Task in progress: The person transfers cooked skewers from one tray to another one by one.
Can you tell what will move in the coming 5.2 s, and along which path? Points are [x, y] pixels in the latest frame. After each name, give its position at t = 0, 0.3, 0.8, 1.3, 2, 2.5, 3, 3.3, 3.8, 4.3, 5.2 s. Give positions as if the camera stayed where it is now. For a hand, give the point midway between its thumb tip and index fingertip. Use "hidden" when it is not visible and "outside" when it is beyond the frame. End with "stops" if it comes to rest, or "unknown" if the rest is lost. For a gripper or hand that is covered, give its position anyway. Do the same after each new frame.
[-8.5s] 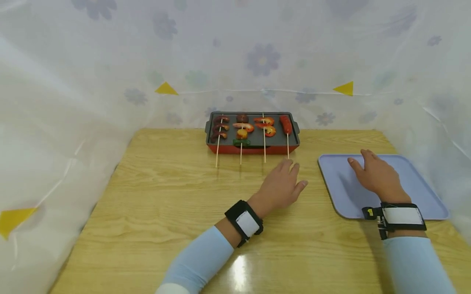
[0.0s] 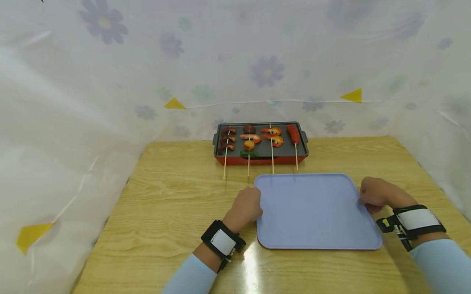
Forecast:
lavender plastic tray: [312, 210] [307, 210] [298, 210] [288, 210] [275, 209] [269, 208] stops
red sausage skewer: [294, 136] [294, 136] [294, 136] [294, 136] [294, 136] [294, 136] [294, 136] [294, 136] [294, 137] [296, 137] [306, 149]
left hand: [258, 207] [252, 207] [243, 207] [234, 206] [222, 206] [220, 206] unknown
right hand: [368, 205] [361, 205] [352, 205] [343, 208] [330, 203] [325, 204] [311, 168] [301, 162] [299, 164] [301, 163] [314, 184]

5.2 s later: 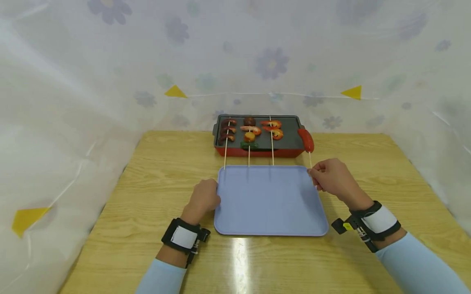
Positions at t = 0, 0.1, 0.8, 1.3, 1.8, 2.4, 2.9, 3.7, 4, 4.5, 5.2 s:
red sausage skewer: [308, 143] [309, 149] [313, 184] [310, 190] [308, 185] stops
skewer with two shrimp: [272, 131] [272, 131] [272, 131] [272, 131] [272, 131] [272, 131] [272, 131] [272, 131] [281, 131] [287, 146] [290, 175]
right hand: [314, 177] [316, 183] [319, 222] [318, 229] [326, 210] [321, 206] [292, 162] [276, 157] [284, 159] [293, 181] [295, 215]

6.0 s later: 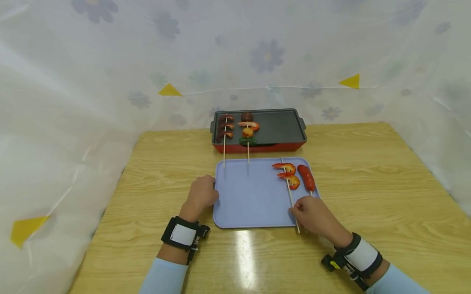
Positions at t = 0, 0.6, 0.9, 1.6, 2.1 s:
right hand: [295, 215] [317, 191] [327, 203] [320, 200] unknown

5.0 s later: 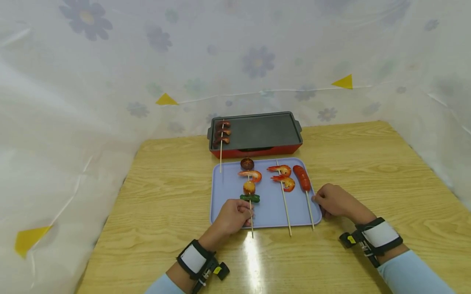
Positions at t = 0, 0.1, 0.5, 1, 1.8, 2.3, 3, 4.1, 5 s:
dark octopus tentacle skewer: [222, 140] [222, 140] [222, 140] [222, 140] [222, 140] [221, 140] [224, 140] [225, 167] [222, 188]
left hand: [255, 211] [255, 210] [255, 212] [253, 214] [222, 161] [225, 158] [228, 157] [228, 193] [226, 214]

